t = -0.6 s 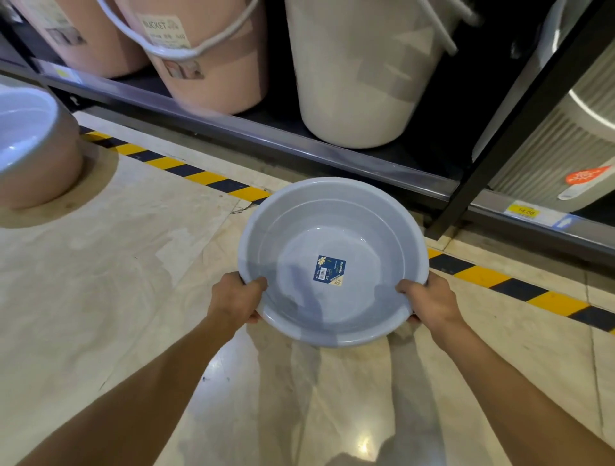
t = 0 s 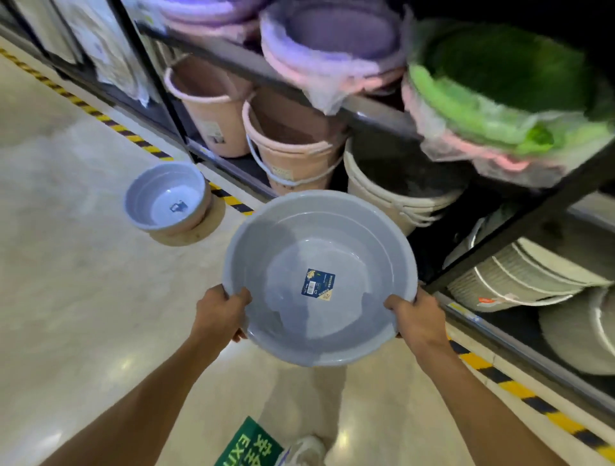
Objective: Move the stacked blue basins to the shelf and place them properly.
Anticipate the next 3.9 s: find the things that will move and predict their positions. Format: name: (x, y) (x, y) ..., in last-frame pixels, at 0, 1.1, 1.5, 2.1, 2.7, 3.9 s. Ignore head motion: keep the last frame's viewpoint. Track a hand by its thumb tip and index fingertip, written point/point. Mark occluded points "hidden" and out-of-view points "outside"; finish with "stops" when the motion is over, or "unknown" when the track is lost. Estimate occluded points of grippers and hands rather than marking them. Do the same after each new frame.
blue plastic basin: (320, 278) outside outside (96, 98) (156, 182) (164, 196)
left hand: (245, 296)/(243, 304) outside outside (38, 113)/(44, 124) (117, 195)/(120, 202) (135, 211)/(137, 215)
right hand: (388, 299)/(389, 292) outside (90, 9)/(99, 12) (150, 113)/(148, 110) (189, 188)/(193, 191) (190, 202)/(201, 200)

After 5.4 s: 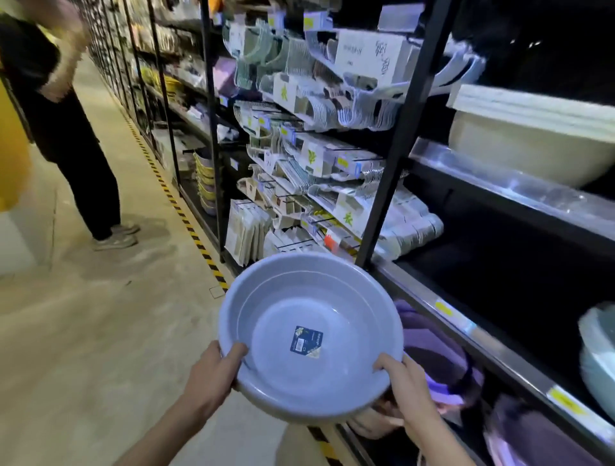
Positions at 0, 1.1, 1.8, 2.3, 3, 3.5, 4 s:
blue plastic basin: (310, 331) (440, 280) (495, 268) (488, 257) (488, 256) (493, 257) (493, 258)
stack of blue and pink basins: (306, 416) (423, 349) (473, 306) (464, 288) (462, 291) (468, 290) (468, 290)
left hand: (243, 346)/(236, 363) (372, 264)/(359, 285) (442, 240)/(426, 251) (447, 232)/(432, 243) (445, 237)/(436, 249) (448, 233)/(440, 243) (449, 232)/(441, 244)
right hand: (375, 367)/(372, 362) (513, 338)/(512, 339) (558, 311)/(548, 314) (548, 288)/(548, 306) (541, 290)/(542, 305) (554, 287)/(552, 304) (556, 287)/(552, 306)

